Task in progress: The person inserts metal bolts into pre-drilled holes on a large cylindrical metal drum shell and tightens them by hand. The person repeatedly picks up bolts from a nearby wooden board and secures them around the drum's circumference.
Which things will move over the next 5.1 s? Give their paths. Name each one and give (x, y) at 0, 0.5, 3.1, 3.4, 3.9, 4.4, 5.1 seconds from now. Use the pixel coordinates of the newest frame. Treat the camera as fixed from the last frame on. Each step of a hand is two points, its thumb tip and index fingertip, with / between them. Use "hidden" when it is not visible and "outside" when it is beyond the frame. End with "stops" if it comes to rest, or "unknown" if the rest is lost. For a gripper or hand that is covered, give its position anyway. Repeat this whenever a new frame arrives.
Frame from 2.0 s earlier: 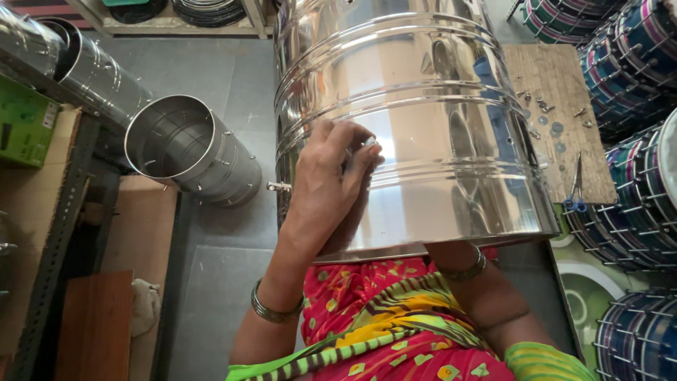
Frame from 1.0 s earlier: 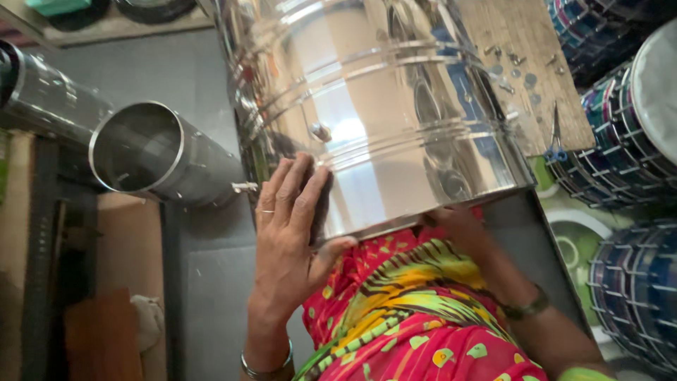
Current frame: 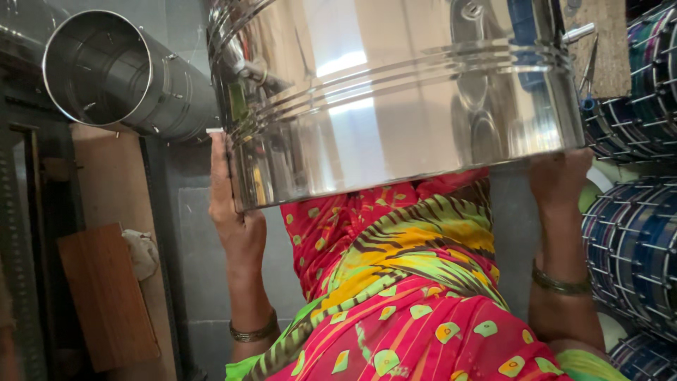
large shiny steel drum shell: (391, 85) (385, 91) (321, 80) (347, 51) (383, 38) (400, 34) (389, 26)
blue-handled scissors: (589, 76) (589, 76) (621, 57) (597, 73) stops
left hand: (243, 174)/(217, 136) (268, 190)/(212, 155) (262, 164)/(258, 167) (332, 130)/(323, 104) (417, 142)/(375, 62) (446, 128)/(400, 44) (453, 133)/(422, 49)
right hand: (545, 152)/(544, 164) (551, 143)/(570, 111) (654, 49)/(651, 48) (557, 63)/(555, 67) (535, 66)/(532, 72) (537, 65)/(538, 69) outside

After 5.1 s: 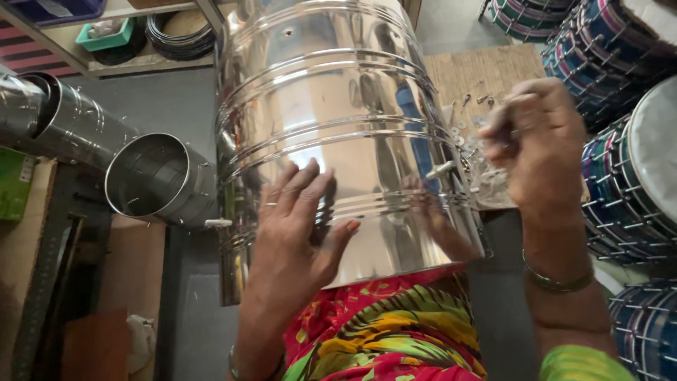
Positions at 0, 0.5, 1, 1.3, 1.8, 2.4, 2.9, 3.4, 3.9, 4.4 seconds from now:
large shiny steel drum shell: (338, 148) (312, 149) (312, 149) (312, 149) (312, 149) (312, 149) (312, 149) (324, 167) (322, 162) (332, 183)
metal lug bolt: hidden hidden (277, 215) (267, 214) (267, 213) (261, 208) (258, 210) (254, 211) (260, 204) (262, 205)
left hand: (356, 221)/(329, 169) (292, 222)/(295, 208) (282, 234)/(284, 220) (263, 235)/(270, 215) (247, 232)/(251, 230) (238, 228)/(239, 232) (238, 226)/(240, 232) (234, 233)/(239, 239) (233, 234)/(236, 238) (243, 232)/(244, 231)
right hand: (526, 96)/(514, 108) (239, 216)/(238, 217) (278, 128)/(267, 129) (271, 158)/(280, 187) (283, 201)/(293, 203) (281, 195)/(284, 193) (274, 194)/(275, 193) (268, 193)/(286, 199) (273, 174)/(301, 192) (271, 179)/(288, 192)

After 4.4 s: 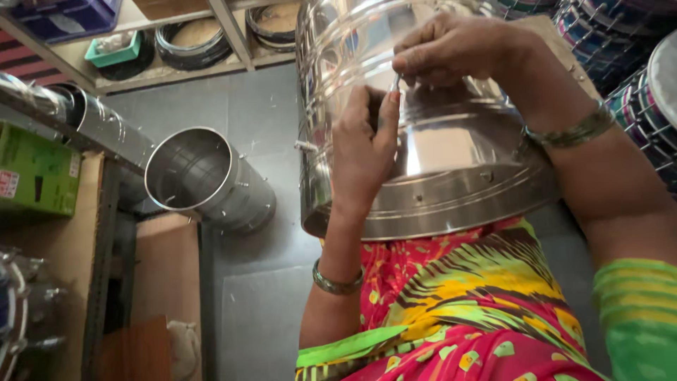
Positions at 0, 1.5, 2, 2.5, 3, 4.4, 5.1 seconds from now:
large shiny steel drum shell: (418, 101) (414, 140) (420, 131) (439, 118) (427, 98) stops
metal lug bolt: (397, 81) hidden hidden (422, 76) (436, 74) (425, 79) (423, 80)
left hand: (395, 92)/(384, 104) (397, 92)/(387, 105) (407, 90)/(395, 99) (417, 82)/(405, 96) (425, 83)/(415, 92) (417, 85)/(409, 94) (417, 83)/(409, 94)

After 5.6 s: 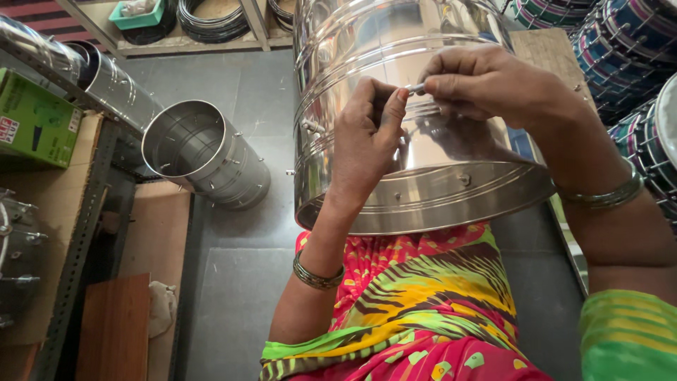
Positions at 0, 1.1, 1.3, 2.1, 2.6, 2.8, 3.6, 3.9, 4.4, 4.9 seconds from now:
metal lug bolt: (415, 89) (415, 88) (416, 86) (404, 84) (398, 85) (385, 84) (453, 86) (459, 89) (445, 84) (443, 86)
left hand: (405, 91)/(397, 102) (405, 91)/(397, 100) (403, 89)/(396, 99) (408, 85)/(400, 76) (383, 72)/(385, 99) (364, 70)/(374, 98) (436, 78)/(432, 98) (441, 80)/(434, 99) (425, 75)/(425, 99) (425, 75)/(424, 99)
right hand: (433, 83)/(425, 91) (436, 84)/(426, 82) (434, 86)/(421, 83) (425, 79)/(418, 74) (417, 89)/(411, 80) (415, 81)/(411, 70) (547, 22)/(497, 19) (542, 19)/(507, 18) (478, 126)/(469, 113) (476, 126)/(475, 123)

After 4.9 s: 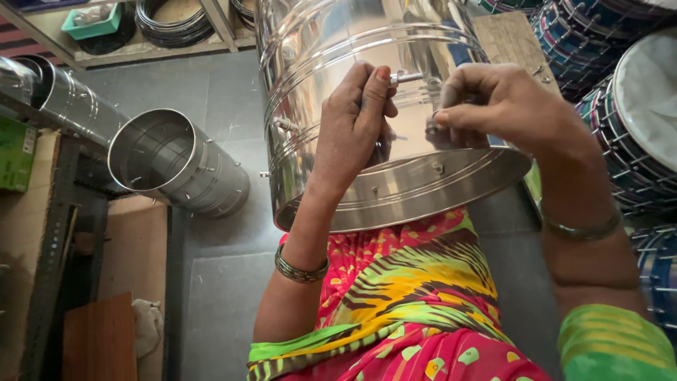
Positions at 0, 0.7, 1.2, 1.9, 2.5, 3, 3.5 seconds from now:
metal lug bolt: (405, 77) (414, 80) (397, 67) (388, 70) (367, 58) (390, 76) (401, 66)
small metal washer: (434, 124) (425, 76) (403, 64) (382, 63) (363, 63) hidden hidden
left hand: (385, 68)/(388, 92) (405, 81)/(383, 92) (392, 73)/(373, 83) (380, 68)/(373, 84) (359, 68)/(358, 82) (385, 70)/(363, 78) (402, 52)/(386, 53)
right hand: (443, 114)/(442, 112) (439, 76)/(427, 62) (420, 65)/(407, 50) (401, 81)/(384, 56) (490, 90)/(480, 86) (428, 81)/(422, 60) (416, 70)/(409, 62)

